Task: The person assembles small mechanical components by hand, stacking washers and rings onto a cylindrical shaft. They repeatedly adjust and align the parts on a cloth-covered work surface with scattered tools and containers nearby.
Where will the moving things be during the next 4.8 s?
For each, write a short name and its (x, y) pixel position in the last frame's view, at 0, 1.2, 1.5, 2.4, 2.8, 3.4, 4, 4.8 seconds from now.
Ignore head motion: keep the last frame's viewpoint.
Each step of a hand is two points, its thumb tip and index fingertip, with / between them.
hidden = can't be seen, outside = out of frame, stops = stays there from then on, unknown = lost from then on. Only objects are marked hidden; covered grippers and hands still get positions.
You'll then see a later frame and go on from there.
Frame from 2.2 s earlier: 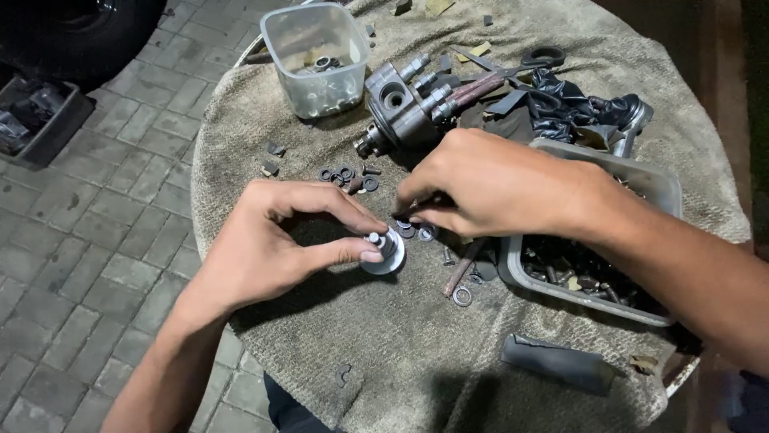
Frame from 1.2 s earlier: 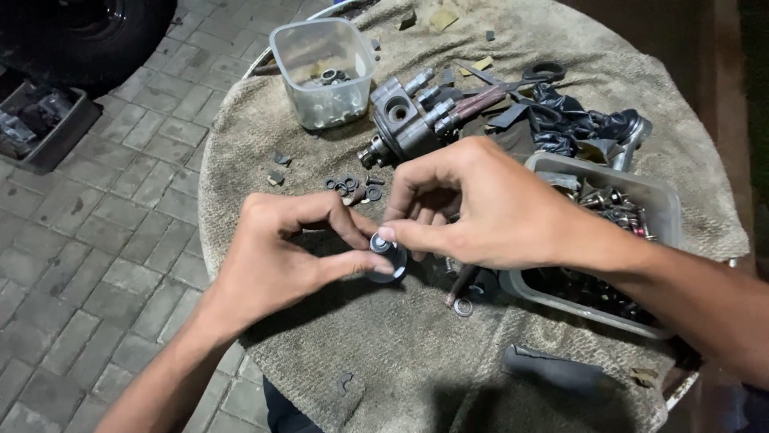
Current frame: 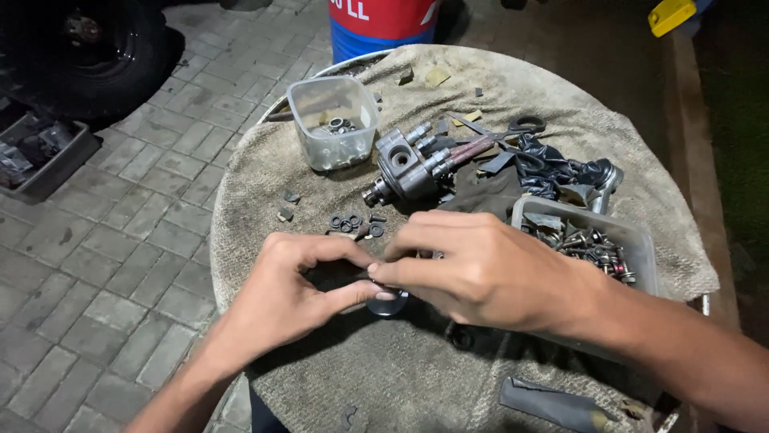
flanged metal shaft: (386, 298) (383, 297) (382, 295) (378, 292) (381, 288) (391, 290) stops
left hand: (391, 296)/(382, 278) (389, 297)/(376, 276) (389, 298)/(380, 271) (394, 308)/(385, 262) (395, 310)/(389, 267) (394, 288)/(392, 264) (406, 279)/(398, 255) (403, 286)/(400, 267)
right hand: (397, 277)/(377, 270) (392, 292)/(392, 275) (395, 284)/(379, 272) (382, 281)/(380, 264) (385, 279)/(376, 258) (420, 237)/(411, 224) (417, 292)/(401, 259) (423, 281)/(432, 265)

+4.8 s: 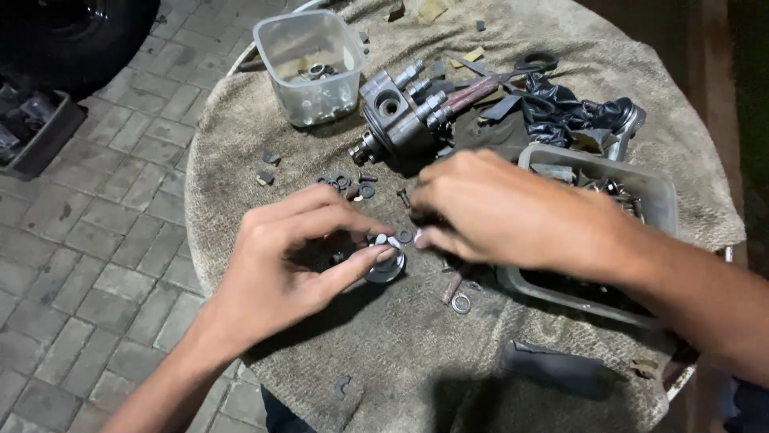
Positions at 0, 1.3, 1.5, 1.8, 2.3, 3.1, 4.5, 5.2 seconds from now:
thin metal ring: (460, 303) hidden hidden hidden (371, 243) (371, 241) hidden hidden
shiny silver washer: (420, 245) (420, 245) (420, 245) hidden hidden hidden (366, 235) (364, 241)
left hand: (391, 254)/(388, 232) (388, 261)/(382, 235) (388, 261)/(385, 242) (384, 263)/(381, 238) (381, 268)/(375, 217) (384, 266)/(378, 232) (381, 262)/(367, 236) (376, 264)/(369, 222)
right hand: (419, 245)/(428, 227) (454, 328)/(474, 291) (463, 306)/(486, 301) (422, 277)/(419, 281) (385, 263)/(382, 236) (446, 253)/(417, 240) (378, 232)/(360, 219) (389, 250)/(354, 211)

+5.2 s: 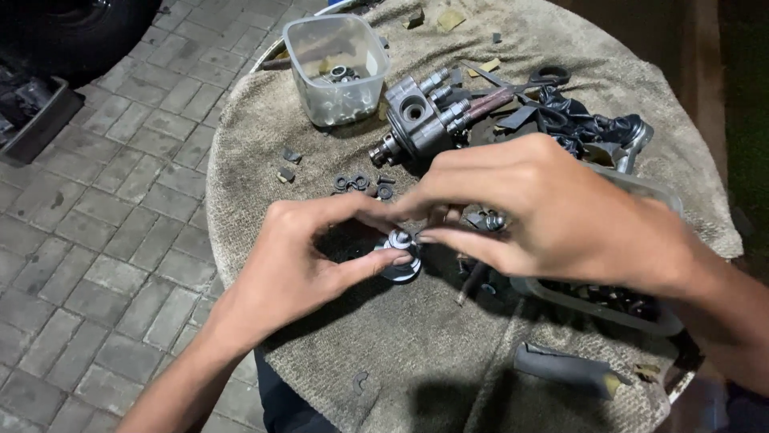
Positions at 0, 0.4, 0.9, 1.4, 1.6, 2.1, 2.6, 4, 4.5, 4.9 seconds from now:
left hand: (406, 262)/(399, 221) (409, 268)/(401, 237) (415, 279)/(405, 229) (412, 269)/(406, 235) (410, 284)/(419, 239) (404, 286)/(424, 239) (402, 286)/(408, 241) (395, 274)/(396, 228) (400, 278)/(398, 229) (406, 269)/(412, 233)
right hand: (422, 249)/(392, 210) (403, 253)/(397, 234) (402, 244)/(402, 226) (405, 244)/(402, 226) (405, 244)/(407, 227) (411, 239)/(420, 223) (409, 245)/(408, 226) (414, 236)/(412, 216) stops

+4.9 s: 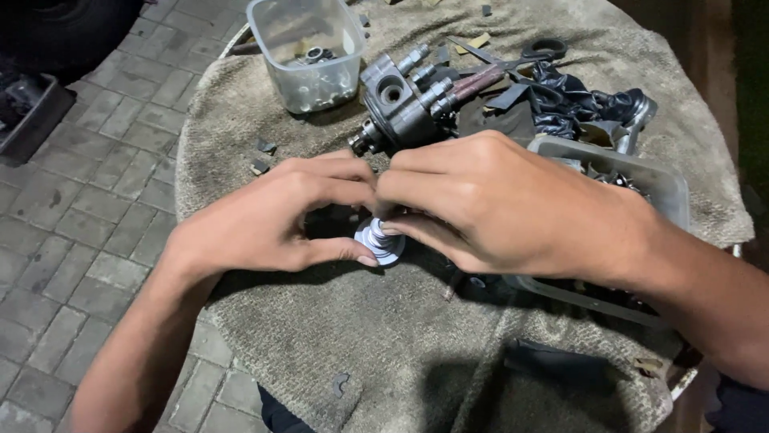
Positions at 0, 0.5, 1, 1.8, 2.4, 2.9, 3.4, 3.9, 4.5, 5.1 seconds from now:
left hand: (379, 266)/(388, 226) (378, 256)/(384, 226) (380, 258)/(382, 226) (382, 257)/(375, 224) (383, 247)/(389, 220) (383, 241)/(389, 218) (385, 238)/(391, 214) (384, 245)/(388, 212) (378, 251)/(388, 189) (383, 253)/(393, 190)
right hand: (383, 228)/(387, 213) (380, 230)/(384, 211) (383, 230)/(381, 210) (381, 231)/(379, 213) (415, 236)/(367, 209) (454, 228)/(455, 217) (418, 176)/(413, 157) (394, 218)/(381, 200) (390, 227)/(381, 207) (407, 211)/(403, 198)

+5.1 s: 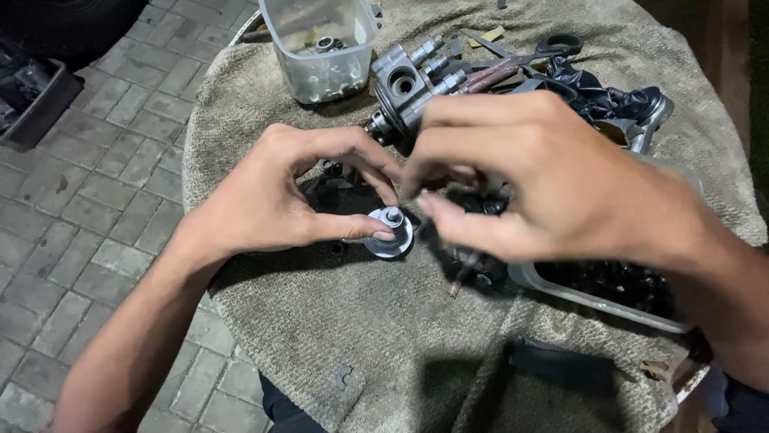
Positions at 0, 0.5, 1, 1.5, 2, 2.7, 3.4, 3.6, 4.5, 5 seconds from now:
flanged metal shaft: (389, 232) (387, 234) (382, 234) (384, 234) (382, 236) (383, 236) (377, 245) (381, 238) (376, 232) (371, 236)
dark flat washer: (415, 221) (415, 221) (415, 221) (421, 219) (390, 217) (386, 217) hidden hidden (370, 216) (359, 220)
left hand: (392, 245)/(404, 181) (388, 238)/(406, 186) (392, 241)/(405, 188) (391, 243)/(406, 188) (387, 246)/(375, 182) (389, 246)/(373, 185) (387, 226)/(364, 187) (389, 233)/(367, 190) (387, 238)/(362, 188) (388, 242)/(390, 201)
right hand: (418, 203)/(414, 190) (424, 232)/(405, 201) (431, 202)/(427, 190) (441, 223)/(412, 200) (403, 212)/(398, 202) (401, 221)/(386, 198) (397, 234)/(385, 210) (422, 214)/(383, 213) (403, 218)/(395, 189) (401, 243)/(377, 238)

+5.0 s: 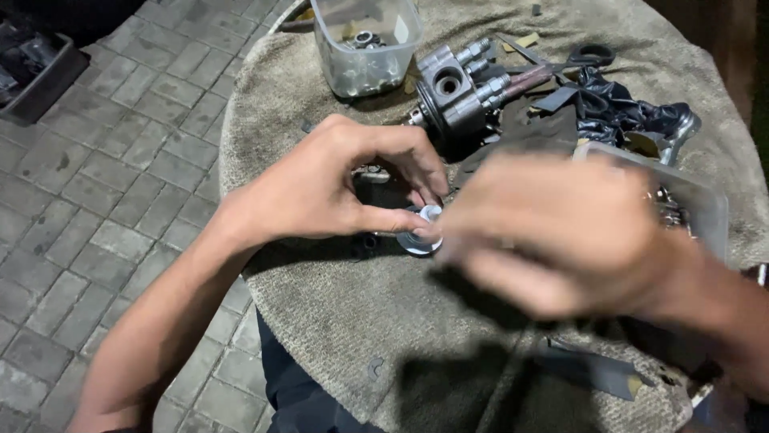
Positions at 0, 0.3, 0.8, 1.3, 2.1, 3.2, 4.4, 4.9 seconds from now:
flanged metal shaft: (422, 231) (430, 235) (432, 235) (385, 192) (412, 192) (292, 190) (443, 234) (447, 233)
dark flat washer: (430, 214) (444, 226) hidden hidden hidden hidden hidden hidden
left hand: (439, 238)/(442, 197) (439, 245)/(444, 218) (442, 224)/(438, 209) (380, 176)/(375, 153) (416, 167)/(407, 149) (333, 137)/(300, 134) (464, 233)/(459, 205) (459, 222)/(467, 195)
right hand: (458, 239)/(434, 233) (495, 129)/(496, 113) (500, 168)/(499, 160) (527, 216)/(503, 220) (503, 183)/(504, 175) (437, 214)/(411, 207) (474, 226)/(495, 223) (481, 219)/(475, 213)

